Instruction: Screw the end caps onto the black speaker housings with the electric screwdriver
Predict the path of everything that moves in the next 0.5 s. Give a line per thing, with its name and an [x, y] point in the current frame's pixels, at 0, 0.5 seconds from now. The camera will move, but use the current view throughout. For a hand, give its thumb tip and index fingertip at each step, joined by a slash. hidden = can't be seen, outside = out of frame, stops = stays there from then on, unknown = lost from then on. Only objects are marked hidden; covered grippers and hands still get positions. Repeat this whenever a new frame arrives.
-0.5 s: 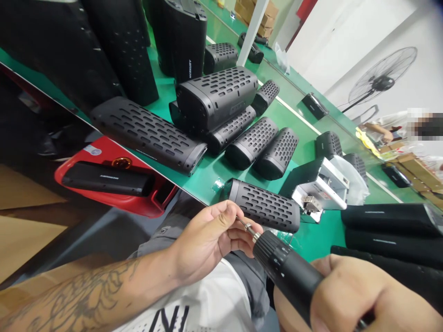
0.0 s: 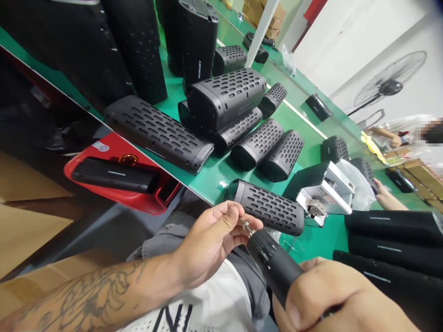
left hand: [245, 205]/[240, 218] [227, 232]/[230, 192]

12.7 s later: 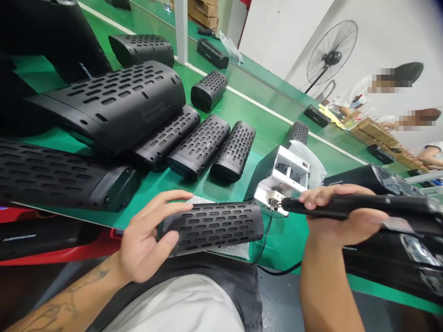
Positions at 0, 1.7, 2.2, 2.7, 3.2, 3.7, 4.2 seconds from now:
black electric screwdriver: [350, 207] hidden hidden hidden [264, 309] [244, 298] [231, 320]
black slotted speaker housing: [213, 228] [212, 228] [212, 228] [216, 224] [223, 223] [227, 222] [228, 220]
left hand: [179, 228]/[192, 208] [217, 265]/[224, 274] [213, 283]/[221, 285] [175, 241]/[181, 205] [183, 251]/[188, 202] stops

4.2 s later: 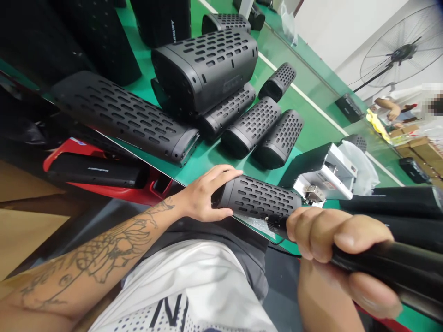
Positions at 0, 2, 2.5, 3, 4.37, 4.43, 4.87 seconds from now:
black electric screwdriver: [356, 255] hidden hidden outside [308, 215] [300, 214] [268, 211]
black slotted speaker housing: [259, 200] hidden [246, 195] [237, 192] [262, 198] stops

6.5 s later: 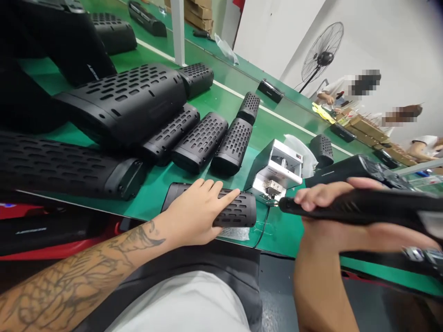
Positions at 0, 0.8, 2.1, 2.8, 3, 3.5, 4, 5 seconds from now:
black electric screwdriver: [356, 207] [305, 226] [320, 179] [301, 253] [272, 246] [243, 237] [261, 247] [301, 234]
black slotted speaker housing: [210, 207] [217, 206] [215, 208] [221, 207] [225, 207] [228, 204] [223, 208] [226, 208]
left hand: [219, 224]/[235, 192] [220, 227]/[237, 192] [223, 228]/[236, 192] [209, 228]/[230, 191] [211, 231]/[230, 192] [212, 229]/[231, 192] [211, 227]/[229, 192] [188, 230]/[192, 183]
right hand: outside/[351, 186] [357, 269]/[285, 212] [343, 183]/[308, 169] [332, 266]/[292, 231] [279, 249]/[260, 224] [229, 247]/[221, 229] [297, 281]/[240, 223] [385, 272]/[310, 203]

